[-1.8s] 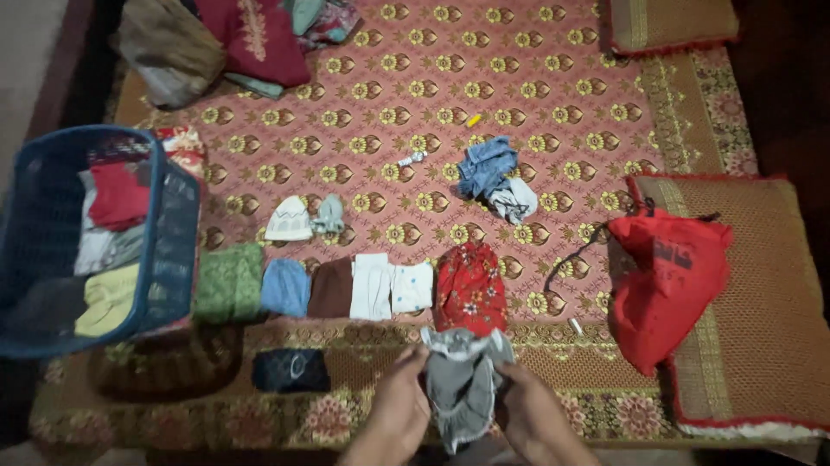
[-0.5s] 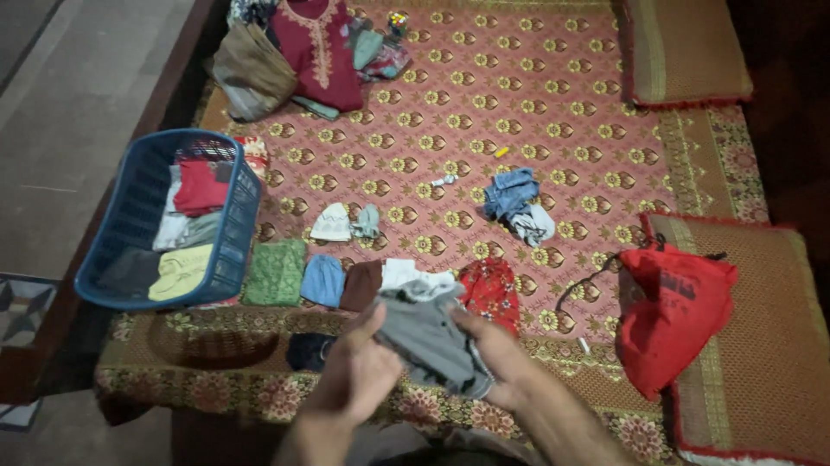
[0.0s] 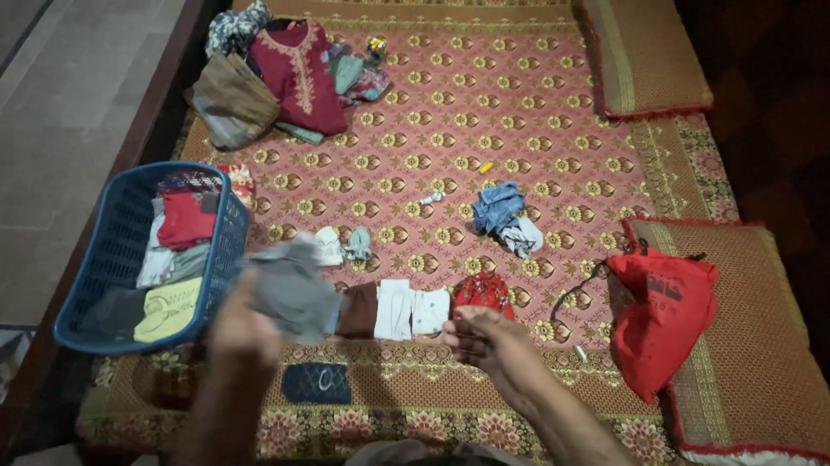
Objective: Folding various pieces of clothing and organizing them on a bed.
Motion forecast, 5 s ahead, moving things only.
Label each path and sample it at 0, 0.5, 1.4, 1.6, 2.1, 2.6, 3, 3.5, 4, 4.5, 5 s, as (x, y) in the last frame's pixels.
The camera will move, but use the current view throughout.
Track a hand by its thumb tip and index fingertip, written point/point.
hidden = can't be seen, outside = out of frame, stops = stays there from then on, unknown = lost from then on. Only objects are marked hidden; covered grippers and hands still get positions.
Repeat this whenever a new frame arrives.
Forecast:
small gray garment with white trim: (290, 290) (248, 279) (444, 350) (477, 341) (472, 340) (497, 319) (474, 329) (479, 330) (459, 313) (455, 344) (468, 358)
left hand: (257, 281)/(286, 272) (207, 278)/(233, 252) (402, 308)/(432, 300) (435, 323)/(458, 311) (445, 340)/(445, 301) (478, 355)/(469, 328) (419, 315)/(412, 311) (430, 326)/(431, 317) (428, 297)/(437, 297) (444, 297)/(450, 296) (465, 324)/(464, 322)
right hand: (469, 312)/(459, 317) (355, 375)/(364, 289) (471, 331)/(458, 332) (524, 320)/(499, 319) (484, 343)/(487, 317) (514, 322)/(520, 292) (509, 335)/(510, 318) (514, 320)/(514, 312) (502, 328)/(516, 303) (496, 324)/(490, 312) (519, 312)/(506, 315)

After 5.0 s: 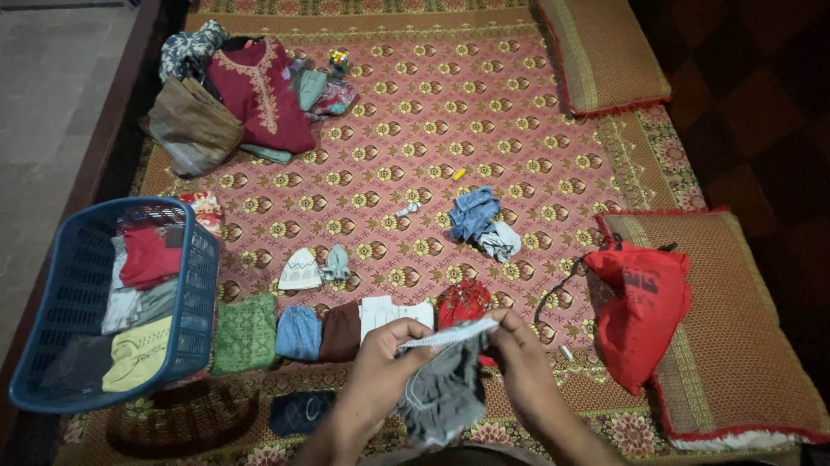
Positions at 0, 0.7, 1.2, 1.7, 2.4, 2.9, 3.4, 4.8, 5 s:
small gray garment with white trim: (445, 382) (449, 358) (426, 344) (446, 348) (459, 344) (461, 366) (500, 342) (504, 330) (505, 337)
left hand: (438, 347)/(438, 345) (423, 361)/(421, 345) (422, 341)/(410, 328) (428, 340)/(444, 333) (445, 351)/(456, 333) (455, 332)/(477, 326) (480, 365)/(450, 315) (444, 341)/(445, 358) (466, 349)/(455, 332)
right hand: (493, 328)/(481, 332) (500, 332)/(486, 328) (458, 389)/(457, 373) (475, 372)/(470, 347) (470, 366)/(466, 322) (479, 355)/(493, 342) (541, 303)/(529, 304) (566, 306)/(559, 304) (555, 313)/(546, 313)

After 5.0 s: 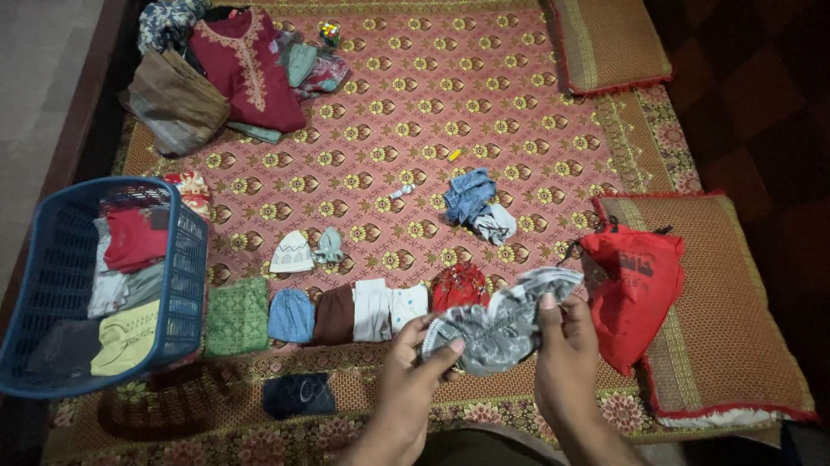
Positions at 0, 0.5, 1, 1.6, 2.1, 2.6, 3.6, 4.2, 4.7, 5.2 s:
small gray garment with white trim: (499, 328) (490, 344) (479, 353) (473, 363) (441, 364) (431, 350) (437, 341) (431, 319) (427, 326) (322, 290)
left hand: (461, 340)/(449, 323) (482, 358)/(470, 346) (475, 365)/(478, 341) (471, 362)/(470, 345) (436, 344)/(452, 328) (461, 351)/(455, 319) (422, 318)/(424, 312) (413, 288)/(410, 272) (426, 303)/(425, 289) (299, 278)/(299, 274)
right hand: (550, 302)/(540, 302) (516, 309)/(513, 303) (501, 319)/(497, 310) (498, 326)/(503, 311) (461, 408)/(451, 383) (465, 411)/(449, 383) (501, 339)/(494, 319) (477, 317)/(475, 306) (449, 324)/(459, 322) (427, 315)/(430, 315)

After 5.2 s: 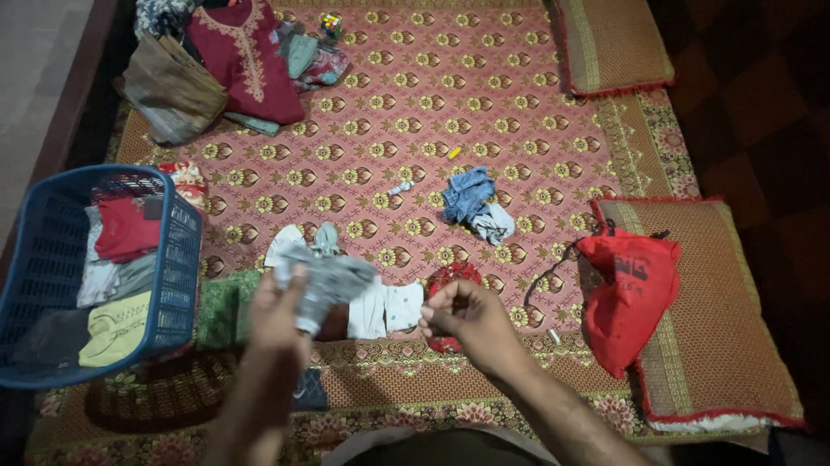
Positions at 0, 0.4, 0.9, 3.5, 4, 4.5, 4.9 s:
small gray garment with white trim: (324, 281) (322, 276) (380, 293) (344, 226) stops
small blue denim pants: (467, 192) (467, 192) (467, 192) (468, 198) (457, 228) (441, 271) (399, 291)
left hand: (300, 269)/(300, 265) (315, 284)/(296, 269) (361, 312)/(350, 298) unknown
right hand: (428, 311)/(431, 311) (378, 299)/(378, 292) (366, 285)/(374, 277) (488, 190)/(495, 180) unknown

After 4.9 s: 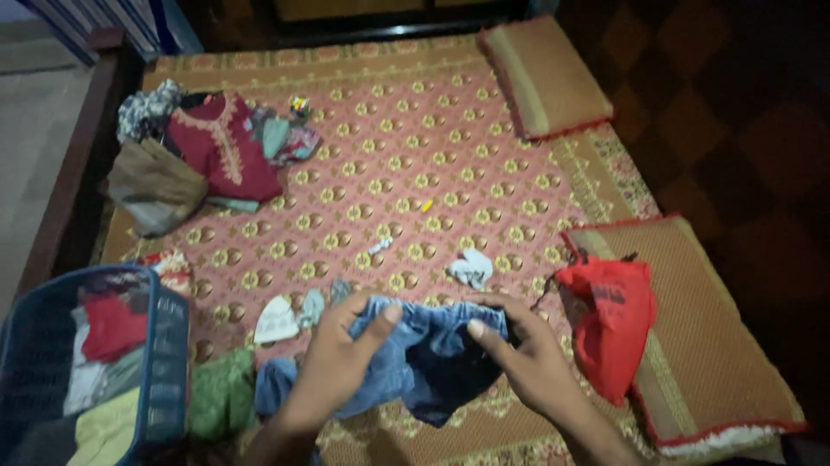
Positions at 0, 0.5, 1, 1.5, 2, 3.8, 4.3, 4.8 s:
small blue denim pants: (421, 356) (398, 353) (409, 365) (392, 391) (383, 351) (379, 378) (421, 412) (382, 373)
left hand: (395, 312)/(398, 314) (354, 314)/(351, 306) (372, 350)/(378, 327) (345, 392)/(343, 372) (337, 370)/(319, 351) (302, 376)/(342, 335) unknown
right hand: (471, 333)/(468, 303) (443, 323)/(438, 304) (439, 353)/(447, 338) (450, 410)/(456, 397) (461, 358)/(462, 341) (481, 383)/(471, 374) (514, 343)/(504, 329) (522, 340)/(518, 342)

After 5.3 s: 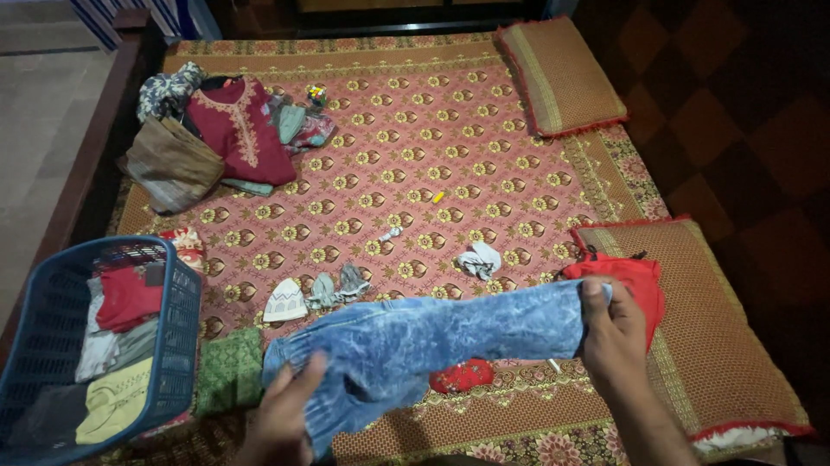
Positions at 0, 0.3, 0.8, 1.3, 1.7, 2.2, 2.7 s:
small blue denim pants: (415, 343) (417, 335) (440, 376) (454, 365) (450, 374) (449, 372) (422, 298)
left hand: (311, 356)/(334, 348) (302, 328)/(327, 326) (434, 387)/(442, 369) (472, 353)/(461, 338) (485, 362)/(477, 346) (453, 345)/(450, 331) (441, 322)/(441, 304)
right hand: (595, 285)/(578, 287) (591, 283)/(574, 289) (525, 336)/(535, 292) (482, 373)/(473, 363) (477, 371)/(473, 362) (471, 358)/(466, 350) (443, 305)/(442, 298)

